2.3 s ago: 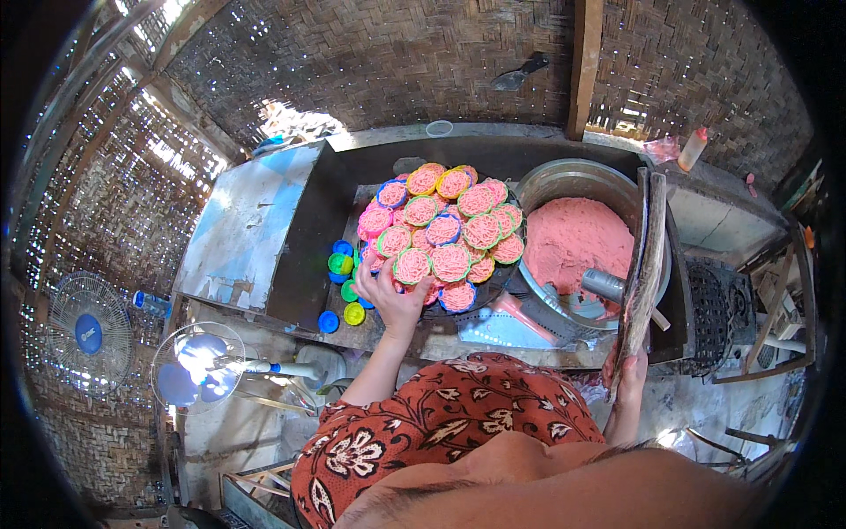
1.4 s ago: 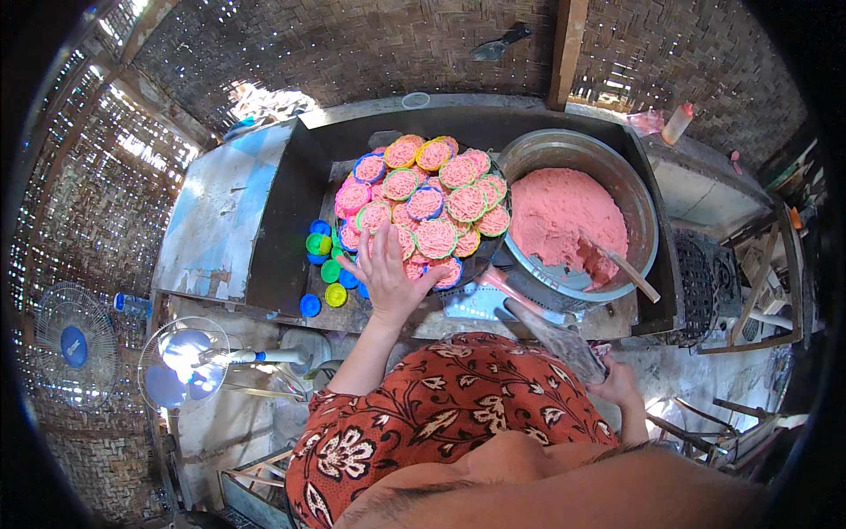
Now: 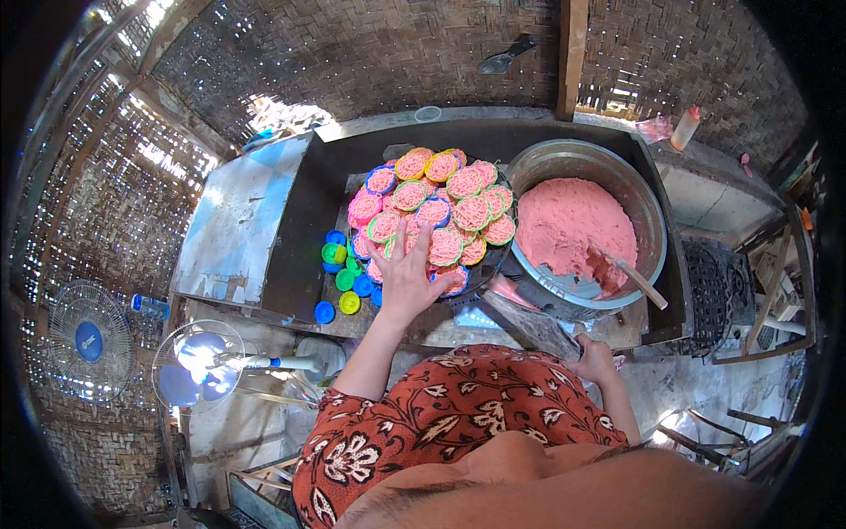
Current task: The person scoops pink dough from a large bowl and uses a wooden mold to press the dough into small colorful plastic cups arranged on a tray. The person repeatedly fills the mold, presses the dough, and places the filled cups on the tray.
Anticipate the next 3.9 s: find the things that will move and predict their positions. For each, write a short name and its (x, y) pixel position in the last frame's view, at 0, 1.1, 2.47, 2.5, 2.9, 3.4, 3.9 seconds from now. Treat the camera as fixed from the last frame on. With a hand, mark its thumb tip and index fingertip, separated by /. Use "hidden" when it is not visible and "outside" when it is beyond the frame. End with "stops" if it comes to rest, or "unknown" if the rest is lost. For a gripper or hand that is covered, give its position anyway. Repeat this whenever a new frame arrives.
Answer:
wooden dough press: (533, 327) (508, 313) stops
dark round woven bamboo tray: (710, 295) (710, 295) (710, 295) (710, 295) (710, 295) (709, 298) (761, 270)
left hand: (461, 279)/(425, 223) (315, 251)/(333, 242) (555, 304)/(578, 267) (575, 307)/(600, 269) (682, 349)/(706, 338) (630, 368)/(640, 358) (600, 376)/(612, 361)
right hand: (566, 366)/(578, 345) (526, 240)/(521, 237) (660, 432)/(661, 428) (671, 428)/(670, 424) (683, 342)/(676, 343) (688, 325)/(685, 323) (748, 320)/(748, 315)

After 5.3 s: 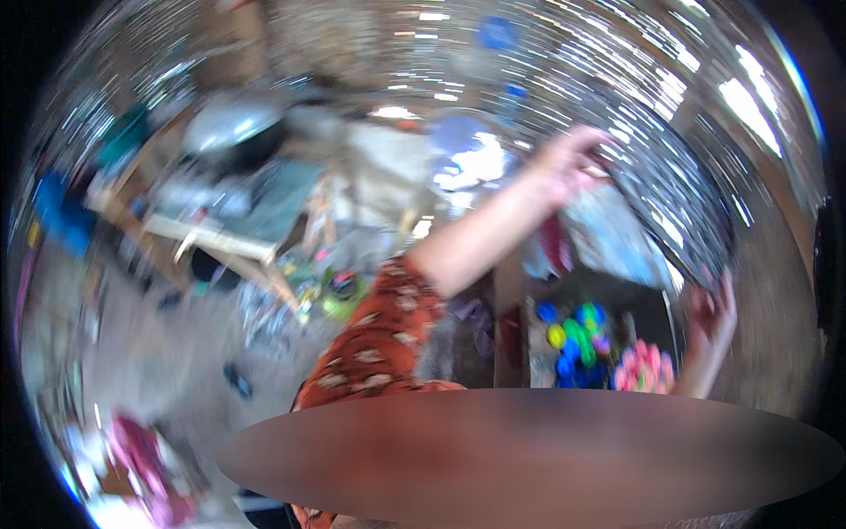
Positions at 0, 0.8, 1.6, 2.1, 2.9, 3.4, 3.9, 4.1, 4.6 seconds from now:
tray stacked with cups of pink dough: (645, 372) (645, 372) (645, 372) (645, 372) (628, 405) (629, 407) (639, 396) (652, 385) (652, 275)
dark round woven bamboo tray: (664, 192) (639, 191) (611, 239) stops
left hand: (604, 135)/(609, 139) (594, 149)/(595, 146) (523, 130)/(522, 131) (608, 236)/(612, 233) (634, 337)/(633, 356) (634, 343)/(635, 358) (641, 332)/(643, 347) (651, 315)/(656, 331) (630, 214)/(639, 226)
right hand: (726, 282)/(717, 270) (742, 270)/(735, 268) (607, 287)/(603, 287) (691, 420)/(691, 415) (625, 479)/(628, 467) (620, 486)/(624, 475) (638, 486)/(638, 473) (662, 474)/(660, 458) (706, 344)/(687, 334)

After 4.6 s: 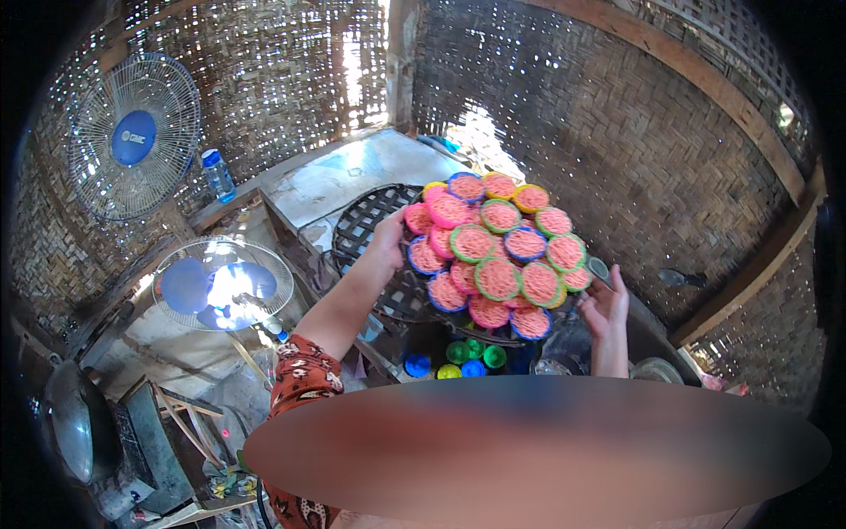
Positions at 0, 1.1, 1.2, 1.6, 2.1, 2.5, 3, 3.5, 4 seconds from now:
tray stacked with cups of pink dough: (494, 258) (419, 250) (419, 251) (420, 250) (436, 244) (436, 244) (436, 244) (436, 244) hidden
left hand: (414, 205)/(436, 207) (338, 210)/(355, 223) (336, 208)/(355, 224) (339, 204)/(346, 226) (335, 201)/(334, 209) (333, 203)/(335, 210) (366, 195)/(371, 201) (485, 250)/(470, 224) outside
right hand: (617, 265)/(584, 269) (521, 231)/(494, 252) (519, 232)/(495, 254) (513, 233)/(494, 254) (538, 247)/(517, 262) (583, 295)/(550, 294) (566, 377)/(532, 365) outside outside

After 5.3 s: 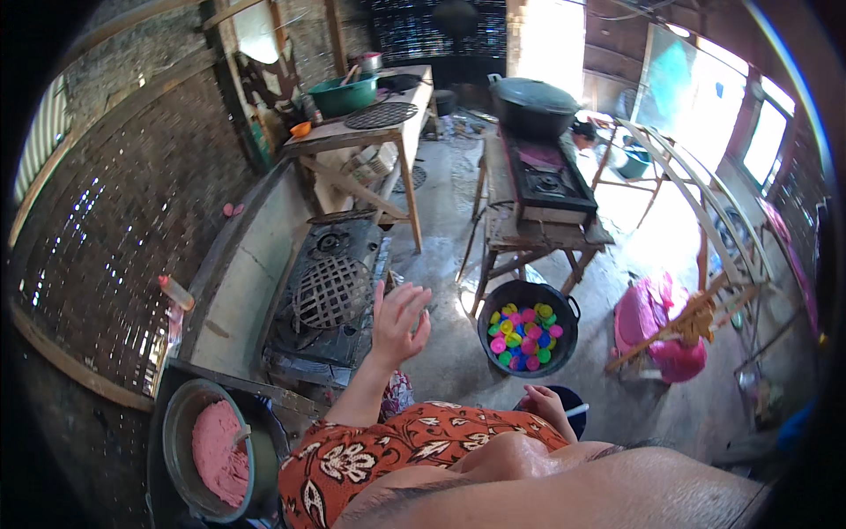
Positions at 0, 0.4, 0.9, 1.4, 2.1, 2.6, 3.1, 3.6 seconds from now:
left hand: (421, 315)/(424, 293) (367, 252)/(366, 233) (354, 198)/(353, 184) (375, 152)/(375, 142) (403, 119)/(399, 113) (388, 119)/(379, 121) (441, 104)/(438, 102) (471, 131)/(467, 133)
right hand: (530, 388)/(525, 389) (492, 326)/(488, 330) (456, 254)/(455, 259) (459, 196)/(459, 200) (463, 173)/(462, 175) (479, 164)/(480, 167) (498, 156)/(499, 160) (499, 153)/(501, 158)

